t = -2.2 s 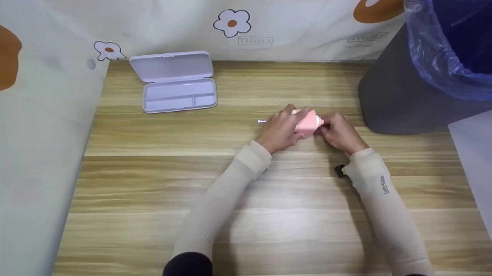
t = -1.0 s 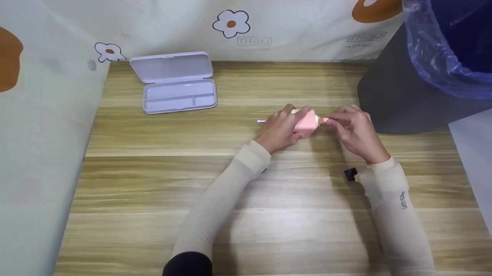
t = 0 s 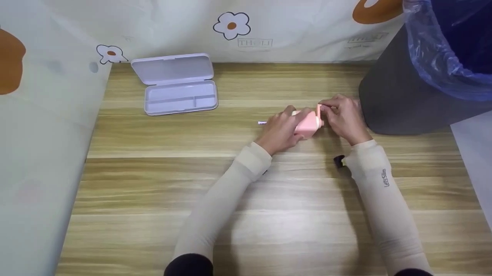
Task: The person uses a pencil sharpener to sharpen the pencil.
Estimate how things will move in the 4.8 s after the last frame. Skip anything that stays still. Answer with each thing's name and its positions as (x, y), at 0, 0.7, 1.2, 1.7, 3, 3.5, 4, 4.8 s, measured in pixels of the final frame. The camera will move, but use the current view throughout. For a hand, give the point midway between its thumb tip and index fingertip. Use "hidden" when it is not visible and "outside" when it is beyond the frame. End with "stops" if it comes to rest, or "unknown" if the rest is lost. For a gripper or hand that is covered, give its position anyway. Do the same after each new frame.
right hand: (317, 106) (314, 132) (312, 142) (319, 139) (320, 107) (318, 106) (316, 105) (312, 134)

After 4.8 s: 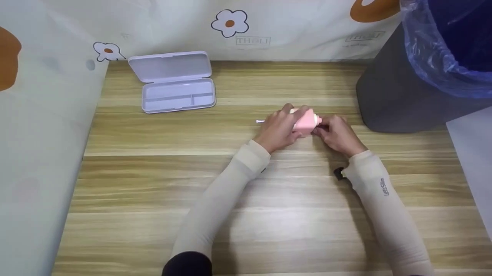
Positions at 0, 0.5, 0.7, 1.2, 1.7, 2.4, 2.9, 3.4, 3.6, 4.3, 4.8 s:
right hand: (310, 132) (313, 139) (316, 138) (321, 121) (317, 104) (311, 119) (310, 137) (316, 138) (318, 135) (319, 108) (311, 106)

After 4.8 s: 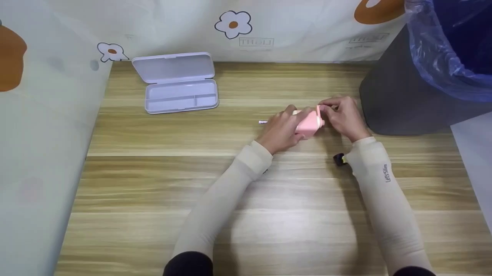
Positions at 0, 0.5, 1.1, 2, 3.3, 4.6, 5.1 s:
right hand: (314, 108) (313, 130) (315, 141) (323, 119) (315, 122) (323, 128) (321, 108)

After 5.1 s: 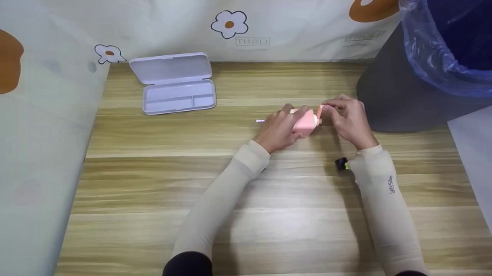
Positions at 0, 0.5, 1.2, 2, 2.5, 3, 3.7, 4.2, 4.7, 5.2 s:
yellow pencil: (261, 120) (262, 121) (262, 121) (276, 122) (277, 123) (277, 123) (273, 124) (259, 117) (271, 107) (269, 106)
left hand: (302, 124) (302, 123) (303, 124) (284, 119) (278, 127) (278, 126) (272, 127) (253, 122) (264, 112) (260, 109)
right hand: (318, 107) (313, 106) (310, 130) (298, 122) (294, 127) (295, 127) (294, 128) (299, 127) stops

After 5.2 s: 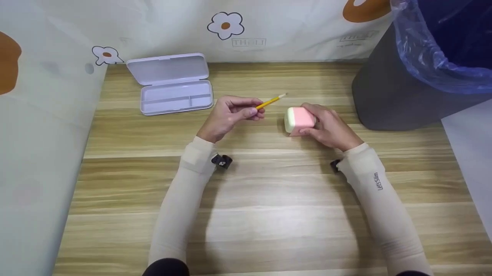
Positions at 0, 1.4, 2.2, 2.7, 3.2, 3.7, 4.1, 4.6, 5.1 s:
yellow pencil: (264, 105) (186, 89) stops
left hand: (257, 108) (179, 90) (205, 84) (292, 118) (297, 125) (298, 125) (300, 124) (300, 116) (301, 118)
right hand: (295, 125) (295, 122) (295, 123) (299, 119) (306, 126) (304, 134) (302, 136) (303, 125) (303, 126)

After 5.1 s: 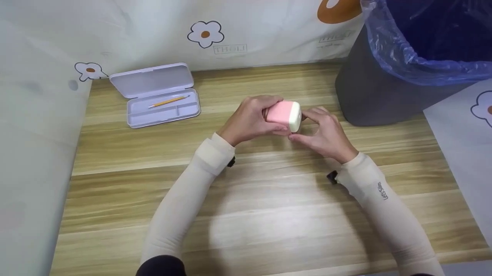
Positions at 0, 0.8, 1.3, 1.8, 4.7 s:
pink hand-crank pencil sharpener: (284, 117) (283, 120) (282, 122) (271, 116) (274, 120)
transparent shavings drawer: hidden (298, 129) (301, 128) (310, 120) hidden
left hand: (285, 120) (284, 122) (284, 123) (272, 118) (274, 123)
right hand: (288, 127) (290, 129) (293, 132) (315, 126) unknown

